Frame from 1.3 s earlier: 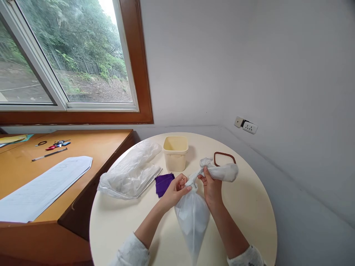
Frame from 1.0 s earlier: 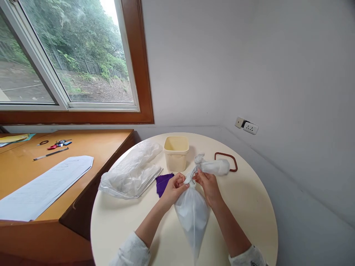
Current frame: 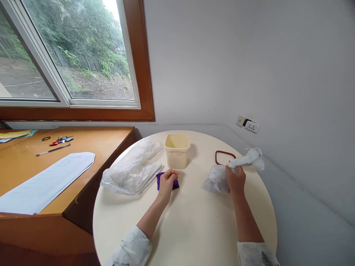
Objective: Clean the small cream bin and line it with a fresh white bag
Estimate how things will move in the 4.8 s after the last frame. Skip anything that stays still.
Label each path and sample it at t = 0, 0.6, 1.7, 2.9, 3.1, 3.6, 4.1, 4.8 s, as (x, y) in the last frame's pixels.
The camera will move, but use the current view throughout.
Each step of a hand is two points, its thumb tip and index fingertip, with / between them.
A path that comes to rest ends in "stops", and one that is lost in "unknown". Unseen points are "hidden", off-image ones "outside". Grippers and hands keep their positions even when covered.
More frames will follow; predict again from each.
knotted white trash bag: (221, 177) (229, 178) (223, 178) (228, 180) stops
purple cloth: (168, 181) (168, 181) (166, 179) (183, 187) (188, 180) (182, 172) (178, 184) (186, 198)
small cream bin: (177, 151) (177, 151) (177, 151) (177, 151) (177, 151) (176, 151) (177, 157) (179, 168)
left hand: (177, 176)/(178, 176) (166, 171)/(168, 169) (176, 188)/(178, 179) (175, 174)/(176, 174) (170, 169)/(168, 164) (173, 167)/(166, 156) (171, 170)/(165, 163) (167, 171)/(161, 158)
right hand: (228, 166)/(230, 162) (238, 167)/(241, 166) (236, 169)/(235, 169) (185, 180)/(181, 176) (187, 176)/(186, 170) (181, 171)/(179, 163) (184, 177)/(184, 165) (192, 183)/(191, 173)

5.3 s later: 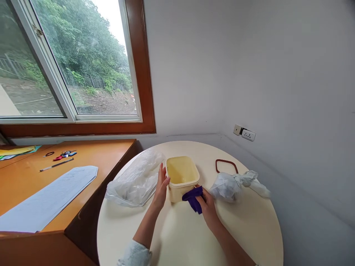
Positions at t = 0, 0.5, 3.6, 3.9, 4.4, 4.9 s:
purple cloth: (194, 199) (195, 203) hidden (188, 205) (189, 197) (169, 193)
small cream bin: (182, 178) (183, 181) (189, 193) (186, 191) (189, 182) (180, 181)
left hand: (168, 175)/(163, 163) (182, 200)/(170, 173) (186, 214)/(176, 186) (187, 215)/(173, 183) (181, 203)/(166, 179) (182, 200)/(165, 184)
right hand: (195, 192)/(192, 189) (194, 194)/(194, 197) unknown

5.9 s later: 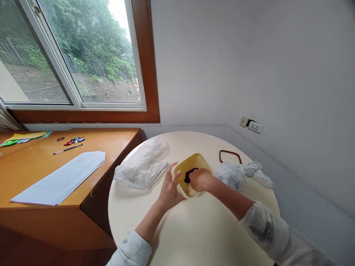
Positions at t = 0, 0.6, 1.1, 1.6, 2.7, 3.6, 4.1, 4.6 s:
purple cloth: (190, 175) (195, 186) (175, 177) (182, 185) (196, 183) (179, 178) (186, 187) (189, 172)
right hand: (194, 184)/(192, 183) (205, 189)/(193, 187) (181, 186)/(175, 178) (190, 190)/(187, 196) (205, 190)/(199, 194) (185, 180)/(181, 179) (193, 194)/(190, 198) (184, 178)/(188, 182)

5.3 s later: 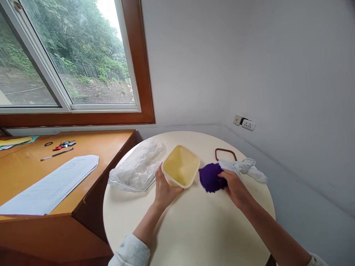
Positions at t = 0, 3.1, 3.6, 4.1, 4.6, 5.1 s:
purple cloth: (211, 177) (201, 167) (198, 167) (193, 194) (205, 184) (209, 182)
small cream bin: (181, 167) (177, 166) (178, 165) (177, 164) (181, 154) (178, 140)
left hand: (185, 186)/(162, 163) (185, 183)/(162, 161) (185, 183)/(162, 160) (183, 181)/(160, 161) (192, 164)/(167, 154) (189, 145)/(168, 139)
right hand: (219, 174)/(218, 176) (200, 161)/(202, 160) (196, 162)/(196, 164) (190, 186)/(191, 187) (205, 178)/(206, 178) (210, 177)/(210, 177)

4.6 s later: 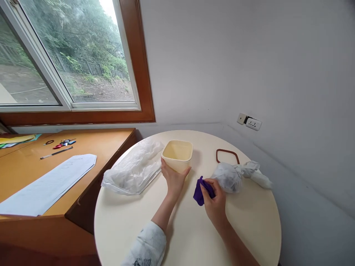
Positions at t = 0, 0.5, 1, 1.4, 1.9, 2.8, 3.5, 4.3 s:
purple cloth: (202, 191) (206, 190) (211, 190) (234, 186) (230, 187) (213, 182) (196, 182) (186, 178)
small cream bin: (177, 156) (176, 140) (177, 140) (177, 143) stops
brown bin rim ring: (227, 157) (227, 157) (227, 157) (227, 157) (226, 156) (206, 164) (187, 198) (178, 189)
left hand: (189, 168)/(162, 156) (187, 146)/(164, 140) (186, 148)/(165, 142) (200, 156)/(204, 155) (216, 162)/(218, 161) (206, 187)/(207, 191) (173, 177)/(174, 165) (170, 191)/(177, 169)
right hand: (202, 185)/(203, 184) (207, 184)/(207, 184) (212, 185)/(212, 183) (242, 179)/(241, 180) (236, 180)/(234, 181) (223, 174)/(219, 169) (199, 173)/(197, 174) (190, 177)/(186, 174)

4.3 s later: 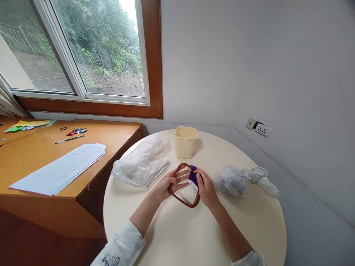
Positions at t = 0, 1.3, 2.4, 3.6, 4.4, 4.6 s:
purple cloth: (193, 175) (202, 174) (206, 173) (188, 180) (245, 188) (246, 194)
brown bin rim ring: (185, 185) (196, 192) (197, 184) (194, 206) (188, 189) (188, 190)
left hand: (177, 186)/(185, 166) (183, 174)/(191, 174) (184, 174)/(191, 178) (186, 177)/(186, 188) (177, 169)/(176, 178) (177, 169)/(177, 178)
right hand: (198, 175)/(193, 172) (206, 175)/(200, 168) (211, 173)/(205, 166) (195, 181)/(185, 176) (239, 184)/(251, 167) (239, 198)/(248, 173)

